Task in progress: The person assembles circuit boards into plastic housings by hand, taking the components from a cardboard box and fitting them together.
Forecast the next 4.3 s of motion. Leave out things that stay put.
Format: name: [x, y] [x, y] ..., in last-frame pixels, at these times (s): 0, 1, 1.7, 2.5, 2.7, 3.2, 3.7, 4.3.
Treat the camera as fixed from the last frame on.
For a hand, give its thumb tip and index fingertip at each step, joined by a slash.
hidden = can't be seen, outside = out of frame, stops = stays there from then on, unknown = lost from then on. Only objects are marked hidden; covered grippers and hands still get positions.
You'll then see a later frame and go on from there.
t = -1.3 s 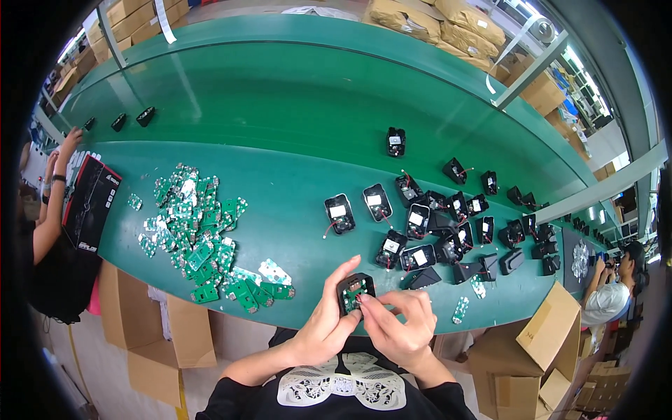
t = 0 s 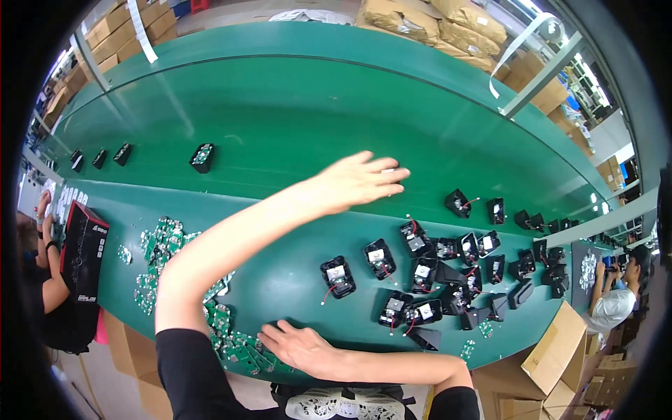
black plastic housing with red wire: hidden [222, 368] [137, 288] [204, 345] [209, 352] [238, 368] [310, 378] [340, 375]
pile of green circuit boards: [202, 299] [185, 310] [231, 294] [241, 292] [242, 294] [250, 286] stops
green circuit board: hidden hidden hidden hidden hidden hidden [345, 326] [357, 341]
left hand: [368, 187]/[399, 182] [226, 352]/[233, 352] [125, 270]/[117, 262] [196, 327]/[211, 324] [211, 327]/[218, 321] [255, 348]/[254, 299] [317, 360]/[321, 328] [351, 360]/[331, 315]
right hand: [286, 348]/[265, 332] [168, 281]/[158, 256] [163, 276]/[156, 249] [329, 360]/[299, 355] [328, 349]/[298, 343] [284, 304]/[273, 292] [365, 314]/[351, 304] [376, 355]/[375, 357]

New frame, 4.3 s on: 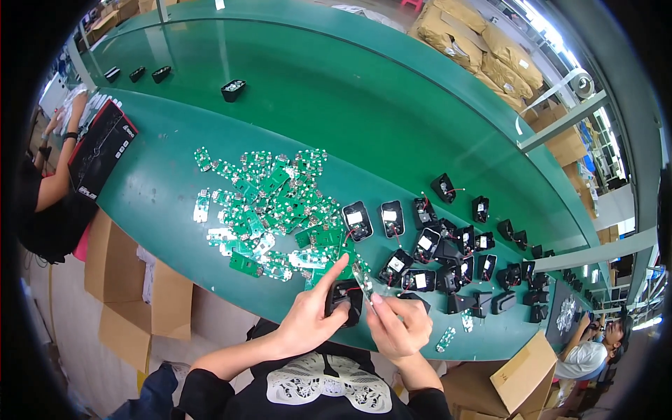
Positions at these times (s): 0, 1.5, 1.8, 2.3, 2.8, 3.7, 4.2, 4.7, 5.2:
black plastic housing with red wire: [344, 301] [342, 303] [322, 283] [336, 290] [345, 299] [344, 296] [357, 310] stops
green circuit board: [362, 280] [342, 305] [344, 303] [347, 301] [350, 299] [353, 297] [357, 310] [362, 314] [362, 314]
left hand: [347, 306]/[341, 254] [336, 304]/[343, 258] [318, 294]/[324, 241] [329, 302]/[348, 257] [344, 320]/[351, 266] [350, 325]/[345, 261] [355, 336]/[361, 276] [362, 340]/[356, 280] [362, 342]/[354, 280]
right hand: [374, 303]/[378, 295] [345, 311]/[351, 274] [368, 304]/[369, 285] [354, 311]/[353, 305] [361, 315]/[358, 308] [366, 312]/[372, 306] [369, 314]/[375, 310] stops

